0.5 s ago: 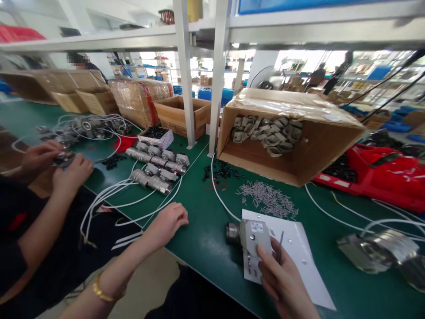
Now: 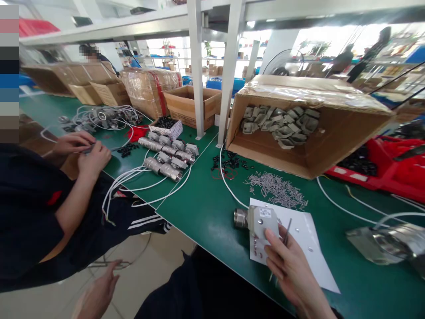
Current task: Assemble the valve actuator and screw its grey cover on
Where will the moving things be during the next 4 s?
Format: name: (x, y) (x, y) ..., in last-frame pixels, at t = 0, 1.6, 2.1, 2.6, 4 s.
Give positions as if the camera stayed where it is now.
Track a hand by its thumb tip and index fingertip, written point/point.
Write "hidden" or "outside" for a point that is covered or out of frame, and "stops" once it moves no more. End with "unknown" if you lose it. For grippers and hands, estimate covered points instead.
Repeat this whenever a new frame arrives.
metal valve actuator with white cable: (247, 221) (259, 219) (259, 221) (258, 224) (256, 216)
grey actuator cover: (266, 230) hidden hidden hidden (317, 242)
thin metal tweezers: (282, 248) hidden hidden (324, 253) (297, 261)
left hand: (125, 277)/(131, 265) (268, 255)/(254, 203) unknown

